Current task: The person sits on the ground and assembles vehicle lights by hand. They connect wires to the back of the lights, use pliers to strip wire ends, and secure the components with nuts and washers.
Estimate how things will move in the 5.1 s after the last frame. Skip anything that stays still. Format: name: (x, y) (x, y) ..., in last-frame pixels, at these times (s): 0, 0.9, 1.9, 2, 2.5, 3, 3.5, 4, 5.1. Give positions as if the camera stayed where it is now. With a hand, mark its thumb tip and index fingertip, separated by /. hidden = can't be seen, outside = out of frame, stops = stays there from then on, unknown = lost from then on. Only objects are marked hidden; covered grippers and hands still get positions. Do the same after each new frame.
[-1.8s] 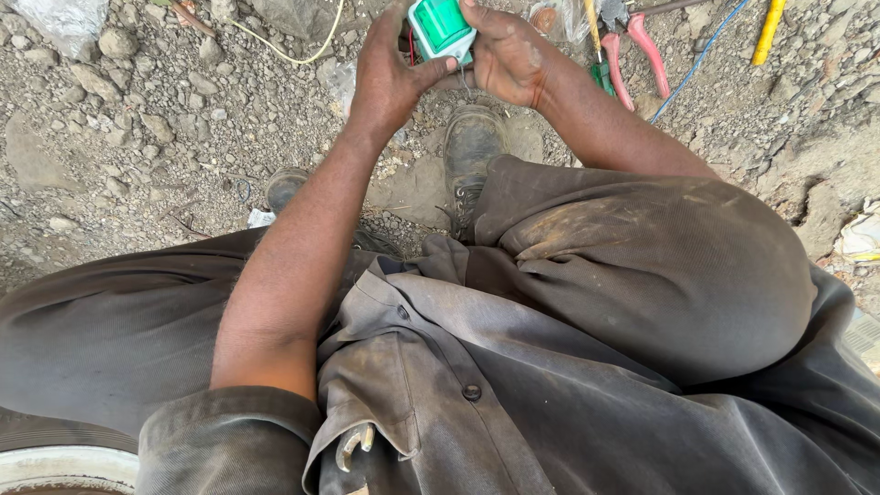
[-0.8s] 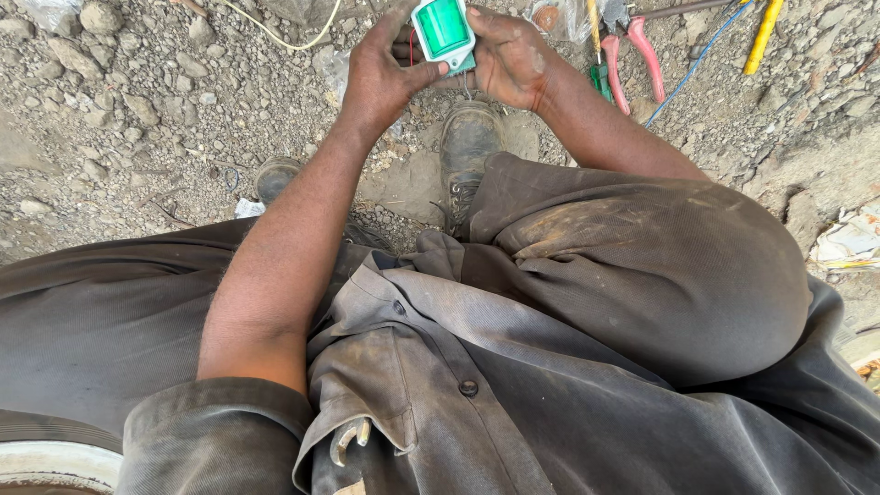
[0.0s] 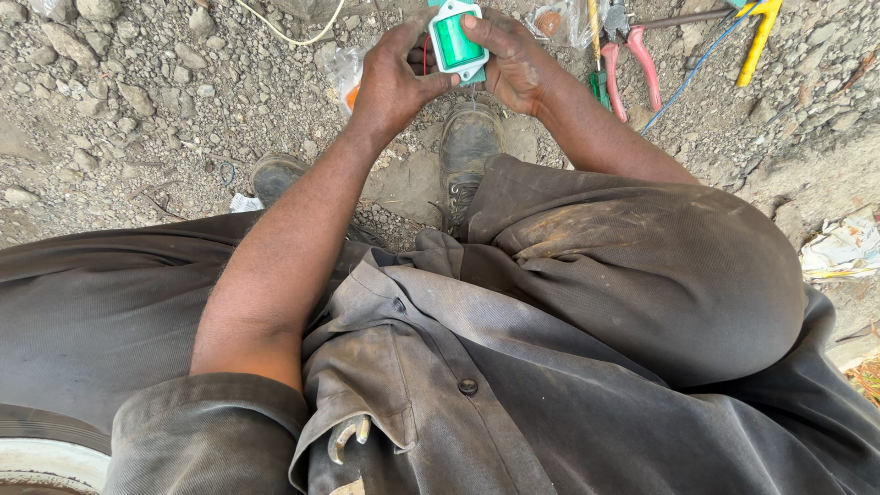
green marker light with teal mounting strip: (457, 39) (474, 29) (453, 33) (451, 26) (446, 34) (444, 39) (442, 39) (436, 45) (402, 36)
clear plastic bag: (561, 23) (561, 23) (561, 23) (561, 23) (561, 23) (561, 23) (561, 23) (561, 23) (543, 8)
left hand: (458, 81)/(432, 11) (435, 59)/(431, 67) (443, 42)/outside (450, 58)/outside (460, 83)/outside (456, 89)/(443, 4) (451, 80)/outside (460, 72)/(422, 19) (424, 57)/(393, 22)
right hand: (476, 24)/(452, 13) (493, 19)/outside (459, 31)/outside (459, 27)/outside (454, 30)/outside (449, 39)/(439, 2) (447, 37)/outside (445, 38)/(434, 6) (556, 16)/(536, 4)

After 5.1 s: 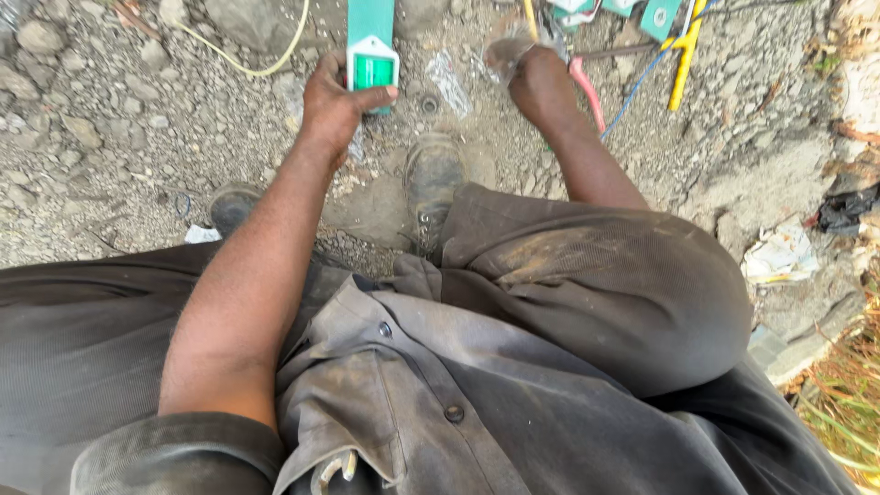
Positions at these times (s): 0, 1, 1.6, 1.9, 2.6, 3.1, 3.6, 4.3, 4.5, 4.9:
green marker light with teal mounting strip: (373, 71) (369, 78) (367, 77) (364, 77) (343, 51) (354, 4) outside (369, 2) (370, 2) (376, 23)
clear plastic bag: (506, 56) (492, 64) (515, 61) (522, 66) (529, 54) (516, 69) (508, 74) stops
left hand: (394, 92)/(364, 58) (393, 103)/(361, 62) (389, 101)/(357, 60) (386, 99)/(356, 60) (360, 70)/(333, 33) (366, 18)/outside outside (381, 11)/outside (381, 8)/outside (373, 8)/outside
right hand: (514, 63)/(496, 51) (478, 79)/(500, 91) (493, 59)/(498, 37) (495, 67)/(510, 35) (511, 53)/(517, 33) (538, 82)/(540, 84) outside outside outside (449, 78)/(443, 68)

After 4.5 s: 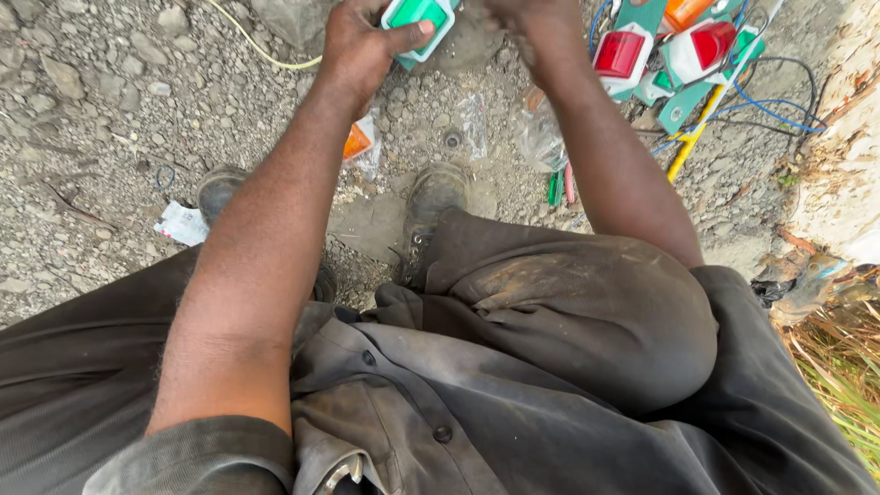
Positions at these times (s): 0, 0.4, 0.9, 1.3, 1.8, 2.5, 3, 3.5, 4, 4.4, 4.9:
green marker light with teal mounting strip: (418, 19) (417, 38) (399, 27) (400, 8) outside outside outside (415, 2) outside outside (417, 18)
pink-handled pliers: (569, 184) (569, 184) (569, 184) (590, 148) (596, 156) (524, 49) (536, 23) (507, 25) (483, 21) (479, 20) (508, 161)
left hand: (429, 30)/(418, 3) (420, 26)/outside (405, 21)/outside (402, 10)/outside outside (412, 2)/outside (422, 8)/outside (425, 10)/outside (423, 7)/outside (422, 5)/outside (429, 12)/outside
right hand: outside/(490, 1) (472, 106)/(469, 95) (584, 159)/(595, 143) (554, 168)/(577, 145) (578, 174)/(588, 165) (507, 54)/(511, 27) (526, 29)/(512, 1) (505, 42)/(497, 24) (492, 22)/(504, 13) (486, 23)/(501, 5) (506, 176)/(514, 173)

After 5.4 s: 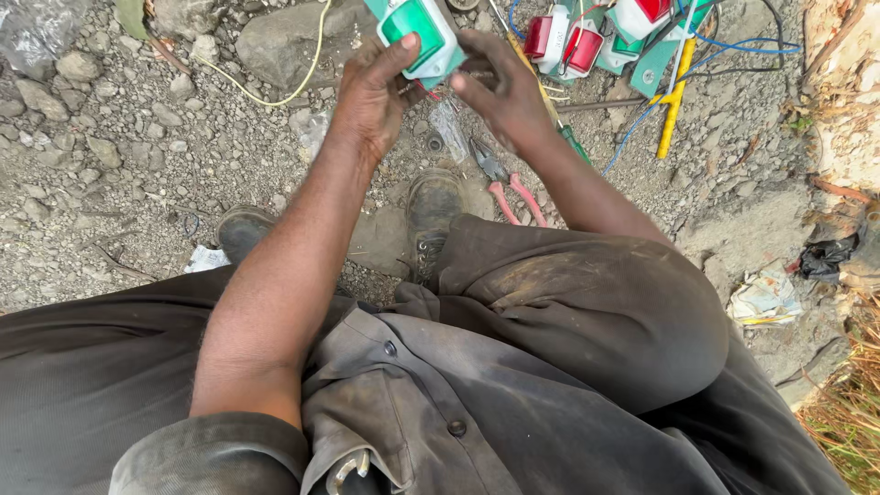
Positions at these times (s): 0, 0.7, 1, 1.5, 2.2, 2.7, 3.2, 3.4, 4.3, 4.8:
green marker light with teal mounting strip: (415, 33) (445, 19) (470, 8) (479, 19) (453, 62) (374, 47) (402, 55) (398, 52) (367, 57) (372, 26)
left hand: (409, 43)/(412, 29) (449, 41)/(428, 5) (463, 38)/(443, 10) (442, 72)/(445, 66) (458, 110)/(429, 16) (398, 89)/(368, 30) (424, 97)/(398, 27) (419, 88)/(386, 31) (385, 73)/(362, 42) (384, 39)/(356, 14)
right hand: (457, 86)/(461, 56) (459, 67)/(475, 9) (466, 63)/outside (488, 42)/outside (472, 101)/(472, 31) (703, 215)/outside outside (443, 76)/(443, 20) (465, 118)/(460, 106) (460, 116)/(463, 109)

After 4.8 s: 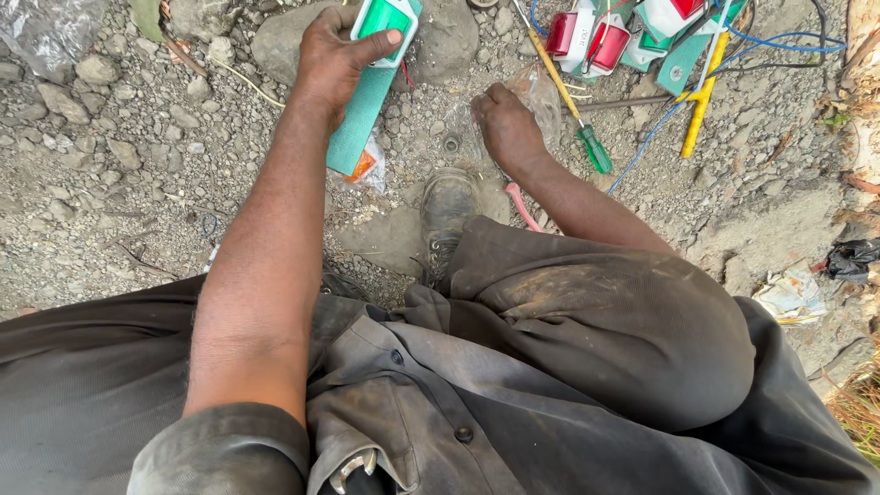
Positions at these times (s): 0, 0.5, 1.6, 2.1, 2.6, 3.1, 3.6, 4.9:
green marker light with teal mounting strip: (385, 25) (391, 34) (402, 31) (398, 27) (399, 26) (398, 32) (399, 27) (401, 21)
pink-handled pliers: (518, 197) (518, 197) (518, 197) (518, 197) (518, 197) (516, 185) (514, 99) (507, 0)
left hand: (397, 38)/(370, 12) (404, 44)/(380, 13) (418, 48)/(390, 11) (419, 40)/(392, 7) (413, 39)/(386, 6) (410, 37)/(381, 11) (411, 33)/(385, 7) (411, 13)/outside
right hand: (474, 112)/(477, 106) (478, 113)/(481, 108) (444, 20)/outside outside (462, 38)/(465, 38) (519, 211)/(538, 185) (514, 136)/(512, 101) (491, 4)/outside

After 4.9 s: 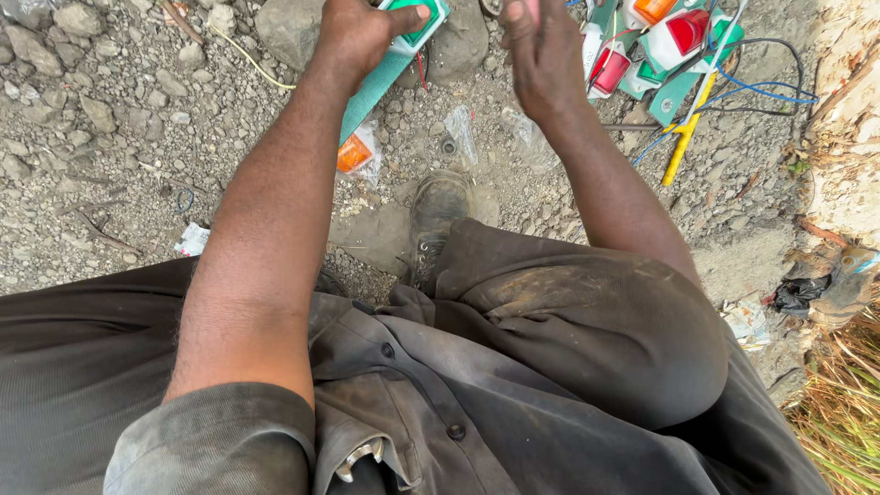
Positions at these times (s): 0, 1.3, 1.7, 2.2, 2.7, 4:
green marker light with teal mounting strip: (414, 18) (414, 14) (408, 14) (412, 13) (604, 106) (681, 136)
pink-handled pliers: (527, 14) (512, 11) (467, 23) (465, 155) (471, 168) (471, 168)
left hand: (426, 11)/outside (430, 14)/outside (427, 16)/outside (433, 21)/outside (523, 80)/(527, 66) (535, 116)/(546, 93)
right hand: (507, 14)/outside (498, 12)/(503, 10) (476, 27)/(492, 17) (472, 150)/(478, 157) (576, 127)/(594, 90) (643, 164)/(698, 99)

